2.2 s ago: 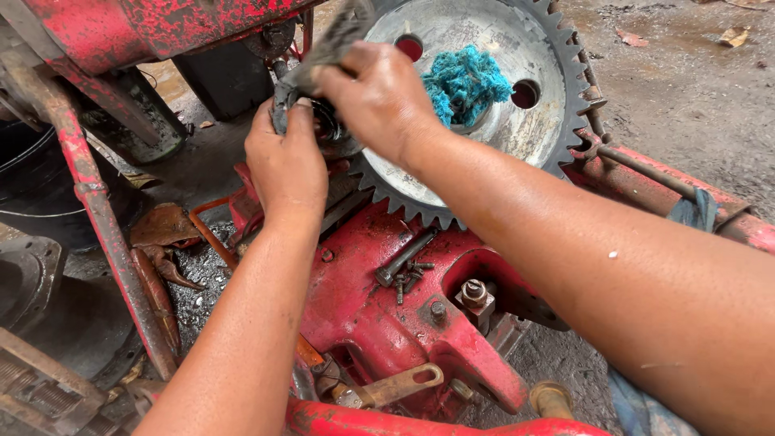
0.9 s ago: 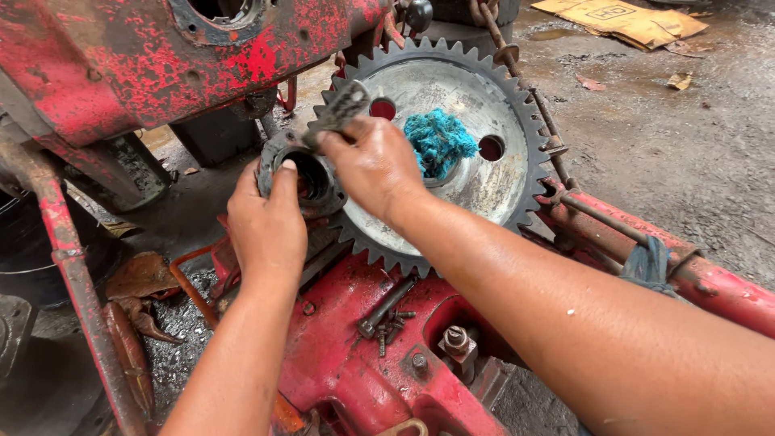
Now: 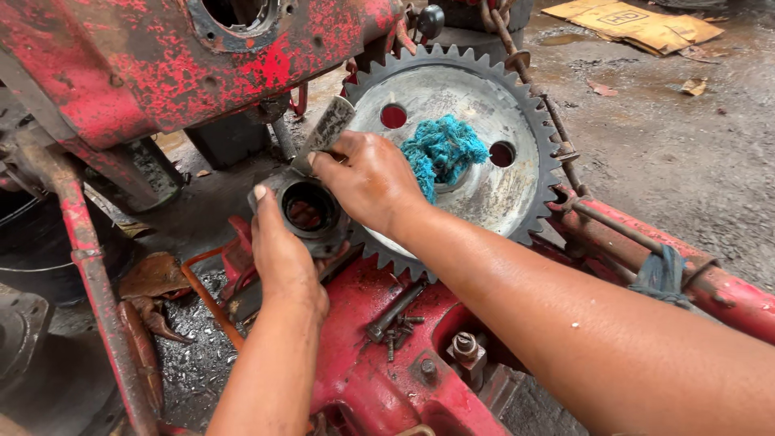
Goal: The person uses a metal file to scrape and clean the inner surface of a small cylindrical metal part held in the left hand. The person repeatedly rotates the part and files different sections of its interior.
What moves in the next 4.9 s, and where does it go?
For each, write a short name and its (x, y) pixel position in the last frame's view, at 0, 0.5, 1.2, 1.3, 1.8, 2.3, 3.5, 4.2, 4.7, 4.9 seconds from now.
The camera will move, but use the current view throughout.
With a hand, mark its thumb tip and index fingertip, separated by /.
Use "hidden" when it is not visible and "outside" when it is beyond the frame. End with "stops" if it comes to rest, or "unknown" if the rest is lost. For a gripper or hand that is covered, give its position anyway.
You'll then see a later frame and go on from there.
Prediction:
flat metal file: (322, 136) (289, 172) (291, 162) (286, 171) (291, 196) (287, 185) (306, 166) (279, 181) (295, 145) (282, 168)
flanged cylindrical metal housing: (308, 210) (289, 226) (287, 229) (284, 237) (281, 238) (292, 240) (291, 240) (291, 242) (299, 239) (295, 238)
left hand: (256, 191)/(281, 191) (243, 211)/(266, 198) (247, 218)/(255, 202) (245, 220)/(253, 205) (249, 221)/(249, 205) (256, 219)/(266, 205) (228, 213)/(268, 203) (228, 214)/(275, 203) (245, 212)/(275, 205) (239, 215)/(271, 208)
right hand: (305, 161)/(325, 163) (288, 195)/(310, 194) (283, 190)/(304, 186) (281, 197)/(297, 201) (287, 223)/(308, 220) (281, 205)/(304, 210) (291, 196)/(308, 200) (282, 207)/(295, 212) (287, 178)/(302, 190) (276, 200)/(293, 205)

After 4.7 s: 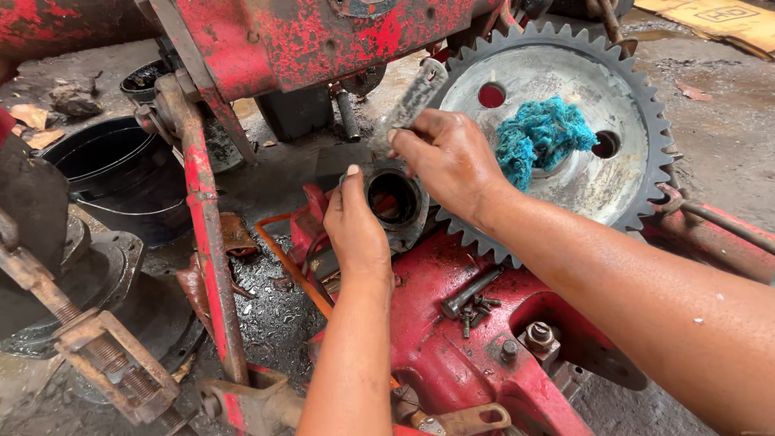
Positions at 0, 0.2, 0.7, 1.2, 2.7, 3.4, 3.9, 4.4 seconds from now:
flat metal file: (407, 107) (390, 128) (403, 118) (399, 125) (400, 128) (402, 121) (410, 101) (440, 120)
flanged cylindrical metal housing: (391, 202) (386, 201) (390, 200) (385, 201) (383, 199) (378, 196) (396, 203) (390, 180)
left hand: (348, 168)/(370, 166) (340, 171)/(365, 169) (341, 173)/(365, 172) (340, 173)/(361, 172) (320, 160)/(360, 170) (345, 172)/(356, 163) (362, 175)/(375, 166) (356, 164)/(363, 168)
right hand: (397, 138)/(403, 153) (383, 159)/(391, 168) (390, 149)/(394, 154) (383, 154)/(392, 157) (389, 158)/(386, 161) (393, 148)/(398, 164) (399, 129)/(403, 149) (418, 141)/(416, 159)

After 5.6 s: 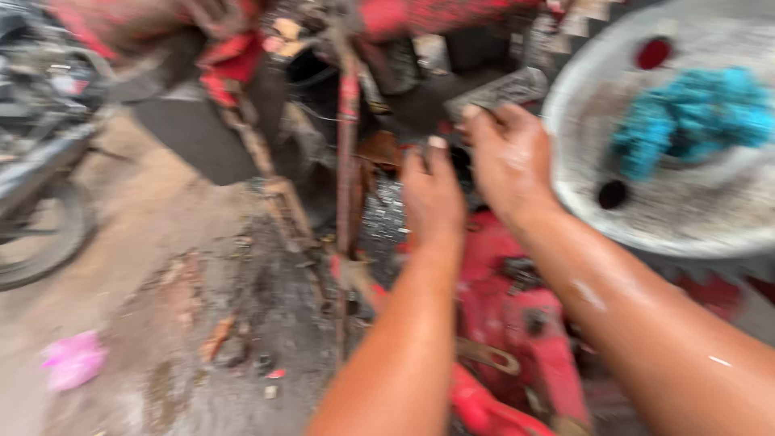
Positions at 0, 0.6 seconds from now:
flat metal file: (496, 94) (478, 113)
left hand: (435, 137)/(438, 139) (420, 146)/(419, 147)
right hand: (471, 109)/(471, 125) (457, 128)/(468, 142)

